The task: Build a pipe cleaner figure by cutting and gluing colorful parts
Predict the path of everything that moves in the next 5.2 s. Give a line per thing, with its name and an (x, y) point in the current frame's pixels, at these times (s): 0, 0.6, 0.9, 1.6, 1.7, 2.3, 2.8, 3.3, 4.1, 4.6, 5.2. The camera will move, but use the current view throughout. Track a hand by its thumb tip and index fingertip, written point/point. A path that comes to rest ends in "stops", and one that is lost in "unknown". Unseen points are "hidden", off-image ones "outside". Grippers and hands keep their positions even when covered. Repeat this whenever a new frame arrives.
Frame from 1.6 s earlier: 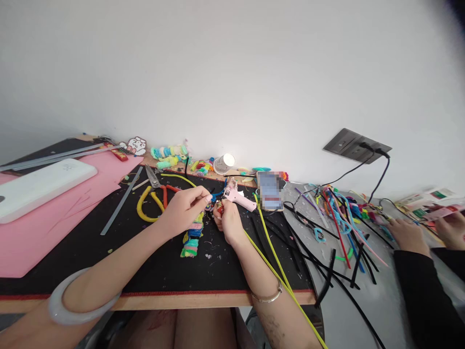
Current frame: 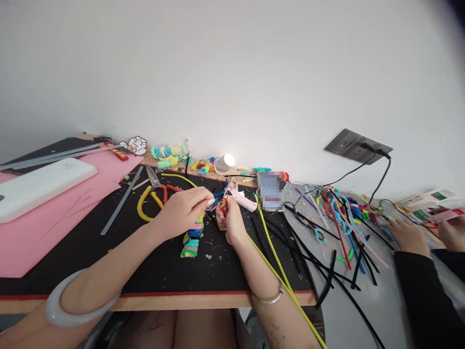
red lighter: (224, 207) (227, 205) (232, 202) (228, 204) (228, 204) (230, 203) (229, 205) (230, 205) (238, 201) stops
small white craft piece: (211, 202) (213, 190) (222, 184) (224, 194) (224, 194) (220, 191) (223, 196) (223, 196) (219, 190) (216, 185) (218, 192)
left hand: (210, 200)/(208, 208) (216, 190)/(210, 198) (225, 184)/(213, 192) (224, 192)/(220, 199) (224, 192)/(220, 200) (221, 191)/(217, 198) (218, 196)/(218, 198) (214, 196)/(218, 199) (220, 190)/(218, 196) (218, 186)/(218, 190) (217, 192)/(217, 197)
right hand: (226, 195)/(224, 215) (228, 196)/(225, 214) (232, 197)/(230, 211) (229, 199)/(227, 212) (229, 199)/(226, 213) (233, 198)/(230, 211) (232, 196)/(232, 210) (232, 195)/(233, 209) (244, 192)/(234, 208) (228, 194)/(229, 195) (224, 196)/(224, 194)

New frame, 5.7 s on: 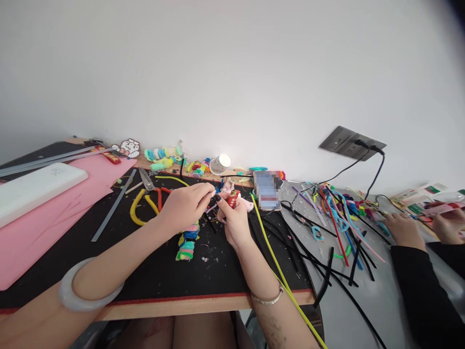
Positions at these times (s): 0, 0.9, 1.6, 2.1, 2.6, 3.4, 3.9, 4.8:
left hand: (211, 194)/(213, 195) (213, 193)/(213, 193) (213, 194)/(212, 195) (212, 194)/(211, 196) (212, 196)/(211, 199) (210, 197)/(212, 200) (211, 193)/(207, 199) (219, 199)/(216, 205)
right hand: (218, 197)/(218, 197) (223, 197)/(227, 198) (219, 201)/(220, 202) (218, 201)/(220, 202) (222, 201)/(223, 202) (220, 202)/(220, 204) (226, 194)/(224, 200) (227, 199)/(226, 213)

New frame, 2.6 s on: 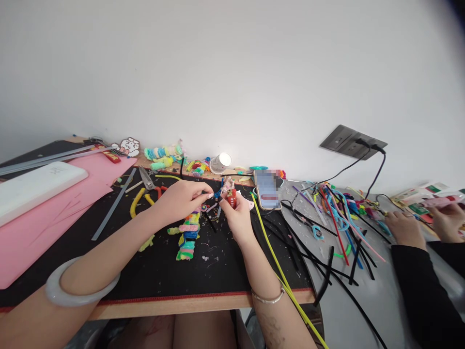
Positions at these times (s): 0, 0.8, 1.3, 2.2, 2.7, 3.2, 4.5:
red lighter: (231, 199) (230, 200) (234, 196) (226, 204) stops
right hand: (222, 200)/(223, 201) (220, 201)/(220, 203) (226, 193)/(224, 199) (227, 198)/(226, 211) stops

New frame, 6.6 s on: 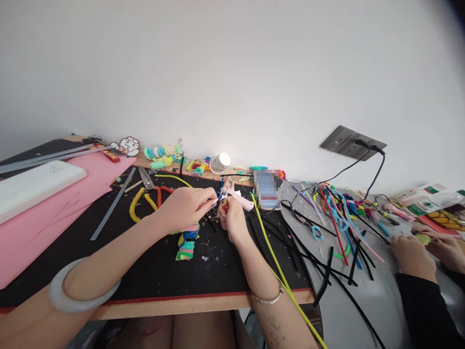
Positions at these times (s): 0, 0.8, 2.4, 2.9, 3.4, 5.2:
red lighter: (225, 205) (225, 205) hidden (224, 206) (228, 204) (235, 200)
small white craft piece: (216, 201) (216, 198) (217, 199) (216, 199) (216, 191) (213, 190)
left hand: (214, 201)/(211, 204) (213, 199)/(211, 203) (214, 199)/(215, 202) (214, 199)/(215, 202) (215, 191)/(214, 197) (213, 191)/(212, 195)

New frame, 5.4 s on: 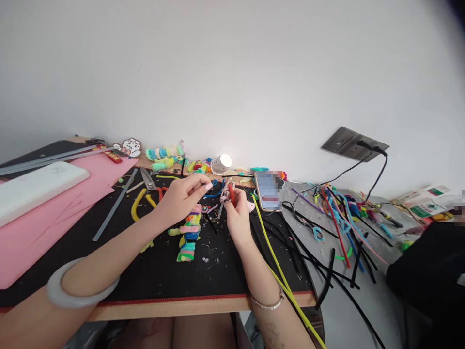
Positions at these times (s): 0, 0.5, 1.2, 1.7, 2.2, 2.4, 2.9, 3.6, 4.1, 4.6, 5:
red lighter: (232, 195) (218, 204) (212, 210) stops
small white craft piece: (209, 186) (200, 194) (202, 204) (202, 204) (202, 204) (203, 204) (206, 206) (206, 206) (206, 206) (206, 203) (206, 202)
left hand: (211, 187)/(210, 190) (202, 194)/(201, 198) (205, 205)/(201, 212) (205, 204)/(200, 211) (205, 204)/(200, 211) (206, 204)/(201, 210) (204, 206)/(207, 205) (203, 205)/(208, 205) (204, 207)/(206, 209) (205, 203)/(206, 206) (206, 203)/(209, 203)
right hand: (229, 200)/(228, 192) (219, 209)/(218, 205) (216, 208)/(206, 199) (216, 208)/(208, 201) (216, 208)/(209, 204) (216, 207)/(210, 204) (219, 205)/(213, 201) (219, 205)/(212, 202) (218, 206)/(210, 203) (217, 207)/(212, 200) (218, 202)/(216, 204)

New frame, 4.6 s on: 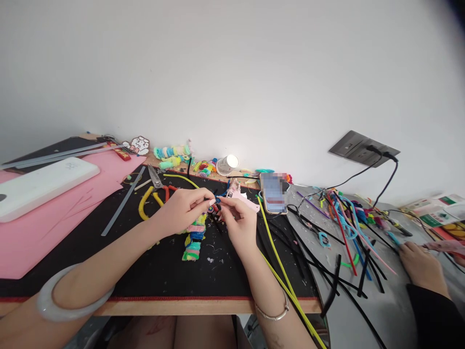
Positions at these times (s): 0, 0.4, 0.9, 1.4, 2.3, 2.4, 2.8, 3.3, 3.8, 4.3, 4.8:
right hand: (223, 207)/(218, 201) (224, 203)/(222, 204) (223, 204)/(219, 203) (223, 205)/(215, 201) (224, 201)/(221, 200) (226, 201)/(223, 198) (230, 199)/(227, 196) (223, 202)/(220, 200) (223, 204)/(218, 201) (223, 206)/(216, 204) (223, 206)/(212, 203)

